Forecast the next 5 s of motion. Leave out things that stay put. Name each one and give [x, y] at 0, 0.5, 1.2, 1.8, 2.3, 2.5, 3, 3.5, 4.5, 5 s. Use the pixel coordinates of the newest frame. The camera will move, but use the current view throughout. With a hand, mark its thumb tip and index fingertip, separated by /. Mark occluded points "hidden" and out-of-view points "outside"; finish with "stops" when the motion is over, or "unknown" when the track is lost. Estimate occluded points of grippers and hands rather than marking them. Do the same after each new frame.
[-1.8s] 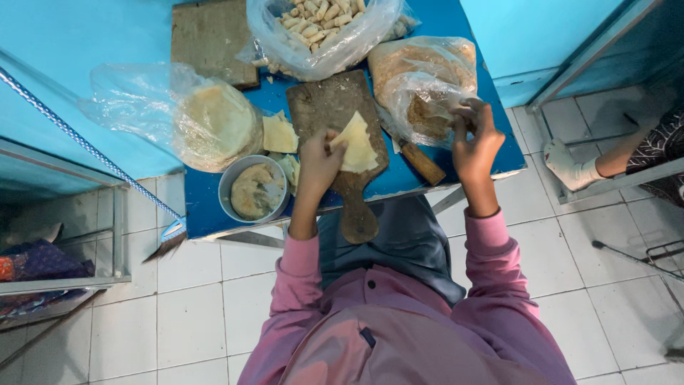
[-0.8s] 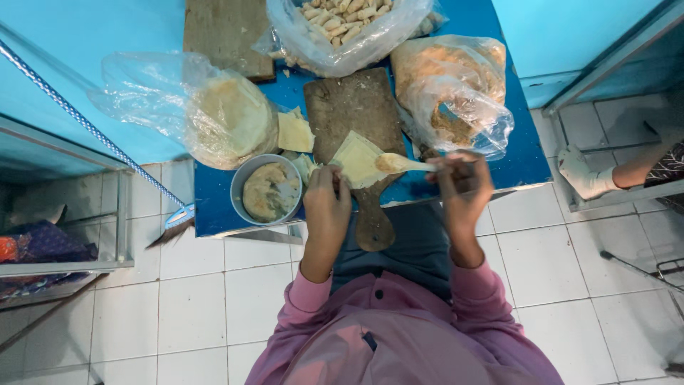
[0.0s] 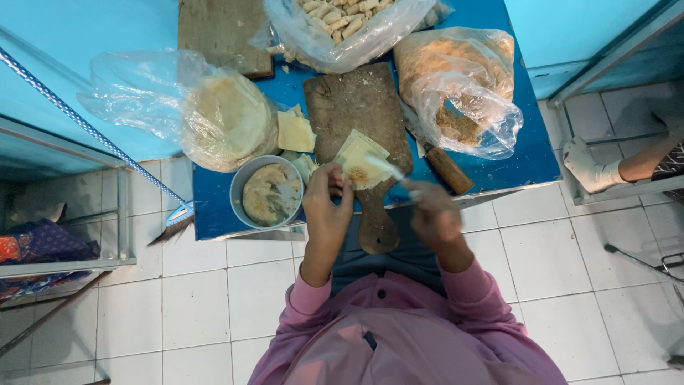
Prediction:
small plastic spoon: [387, 168] [472, 128] [475, 137] stops
left hand: [348, 182]/[341, 168] [360, 177]/[357, 163] [356, 180]/[357, 171] [355, 182]/[358, 171] [355, 180]/[354, 165] [355, 182]/[355, 174] [358, 192]/[355, 176] [350, 177]/[354, 169] [353, 173]/[352, 169] [350, 167]/[353, 162]
right hand: [418, 192]/[421, 192] [454, 154]/[464, 139] [384, 173]/[392, 140] [383, 173]/[394, 143] [363, 180]/[373, 152] [362, 183]/[370, 152] [367, 178]/[362, 153] [368, 173]/[362, 147] [366, 170]/[358, 146] [362, 172]/[355, 146]

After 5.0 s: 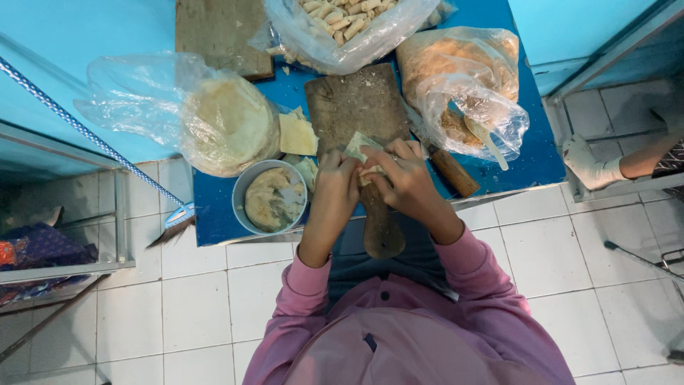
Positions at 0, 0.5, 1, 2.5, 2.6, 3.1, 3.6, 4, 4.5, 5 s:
small plastic spoon: [484, 138] [484, 138] [484, 138] [486, 137] [485, 137] [483, 120] [481, 123] [483, 125] [428, 165] [383, 175]
pale pastry wrapper: hidden hidden hidden [369, 160] [369, 160] [369, 160] [396, 158] [382, 172] [375, 179] [372, 182]
left hand: [356, 171]/[359, 166] [356, 166]/[358, 160] [350, 160]/[352, 144] [351, 176]/[342, 167] [346, 181]/[341, 158] [354, 164]/[347, 156] [399, 158]/[391, 154] [368, 173]/[362, 170] [359, 188]/[353, 175] [351, 181]/[346, 165]
right hand: [369, 176]/[362, 150] [366, 168]/[361, 144] [368, 161]/[359, 131] [489, 152]/[502, 138] [486, 154]/[500, 139] [503, 128]/[516, 112] [504, 129]/[516, 115] [510, 131]/[524, 121] [463, 172]/[476, 161] [416, 183]/[423, 173]

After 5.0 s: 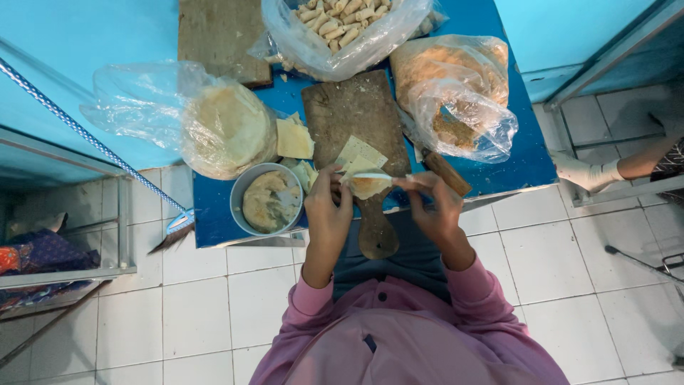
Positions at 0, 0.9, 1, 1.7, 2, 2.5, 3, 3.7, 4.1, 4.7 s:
small plastic spoon: [376, 176] [468, 134] stops
pale pastry wrapper: [367, 184] [373, 181] [372, 181] [369, 180] [367, 182] [361, 181] [362, 183] [361, 177] [361, 177] [359, 171]
left hand: [345, 183]/[340, 166] [358, 185]/[359, 175] [360, 184]/[361, 175] [357, 190]/[362, 180] [358, 190]/[362, 181] [359, 189]/[359, 178] [361, 197]/[360, 183] [353, 179]/[354, 172] [357, 186]/[357, 180] [356, 177]/[359, 169]
right hand: [408, 184]/[414, 174] [412, 178]/[417, 162] [392, 183]/[398, 164] [390, 175]/[386, 146] [377, 183]/[392, 149] [366, 189]/[375, 159] [373, 191]/[367, 165] [372, 180]/[367, 150] [371, 184]/[365, 164] [374, 173]/[362, 141]

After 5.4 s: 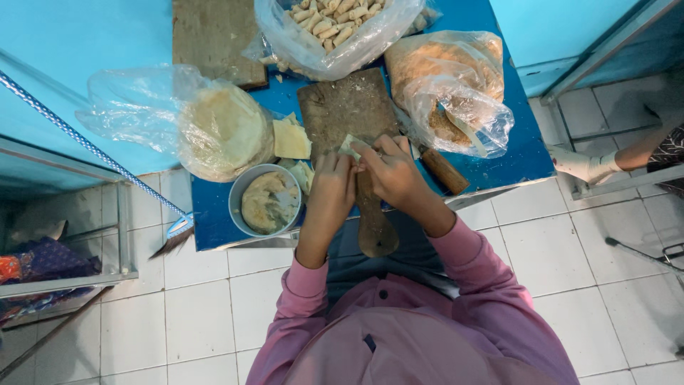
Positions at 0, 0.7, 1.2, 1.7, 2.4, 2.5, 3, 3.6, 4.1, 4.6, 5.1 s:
small plastic spoon: [466, 129] [466, 129] [466, 129] [466, 124] [477, 113] [480, 114] [478, 122] [390, 166] [381, 169] [450, 143] [466, 128]
pale pastry wrapper: [355, 157] [355, 150] [378, 181] hidden hidden hidden hidden hidden hidden hidden hidden
pale pastry wrapper: [356, 153] [356, 153] [356, 153] [356, 153] [400, 150] [395, 157] [373, 172] stops
left hand: [353, 171]/[352, 165] [345, 157]/[343, 140] [367, 174]/[349, 150] [347, 163]/[332, 150] [390, 149]/[388, 145] [381, 149]/[378, 148] [355, 175]/[353, 164] [347, 182]/[342, 163] [346, 175]/[342, 159] [339, 176]/[345, 166] [354, 178]/[354, 172]
right hand: [361, 168]/[353, 145] [369, 154]/[373, 115] [385, 185]/[367, 140] [469, 129]/[474, 114] [491, 123]/[504, 107] [489, 123]/[501, 108] [501, 125]/[517, 114] [419, 164]/[430, 153] [409, 172]/[422, 166] [474, 153]/[494, 144] [406, 171]/[414, 158]

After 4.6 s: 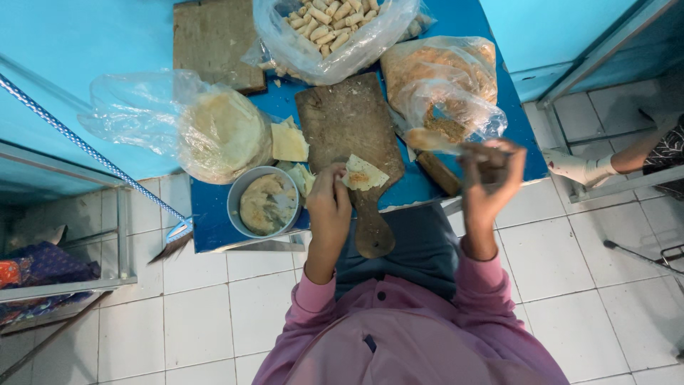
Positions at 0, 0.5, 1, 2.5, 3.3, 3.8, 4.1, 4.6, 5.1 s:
small plastic spoon: [444, 144] [460, 131] stops
pale pastry wrapper: [363, 174] [366, 173] [361, 172] [355, 164] [352, 167] [352, 165] [351, 163] stops
left hand: [335, 177]/[341, 167] [349, 179]/[350, 173] [354, 182]/[355, 174] [357, 185]/[354, 176] [349, 177]/[349, 167] [355, 180]/[351, 174] [351, 176]/[352, 169] [348, 169]/[350, 164] [347, 170]/[348, 163]
right hand: [467, 154]/[486, 145] [400, 172]/[408, 159] [380, 176]/[391, 142] [368, 194]/[363, 156] [366, 172]/[354, 134] [362, 176]/[351, 143] [366, 170]/[349, 146] [363, 167]/[345, 144] [359, 165]/[344, 141]

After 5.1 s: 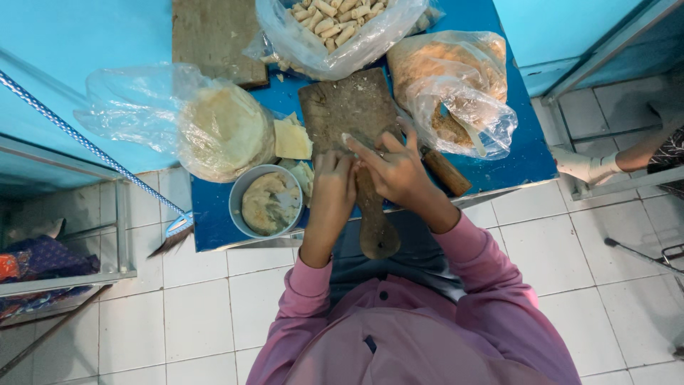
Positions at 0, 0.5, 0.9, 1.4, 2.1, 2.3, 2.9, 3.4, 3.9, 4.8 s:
pale pastry wrapper: [354, 159] [350, 156] [364, 167] [342, 30] hidden hidden hidden hidden hidden hidden
clear plastic bag of rolled pastries: [338, 25] [338, 25] [338, 25] [338, 25] [347, 3] outside outside outside outside outside
stack of square pastry wrappers: [292, 139] [292, 139] [292, 139] [292, 139] [292, 139] [292, 139] [292, 139] [292, 139] [292, 139] [335, 113]
left hand: [353, 169]/[354, 161] [337, 156]/[334, 134] [369, 170]/[347, 137] [303, 138]/[260, 84] outside outside outside outside outside [353, 179]/[354, 155]
right hand: [365, 164]/[350, 139] [367, 165]/[346, 129] [376, 168]/[372, 120] [381, 33]/outside outside outside [378, 4]/outside outside [315, 109]/[300, 83] [337, 102]/[342, 61]

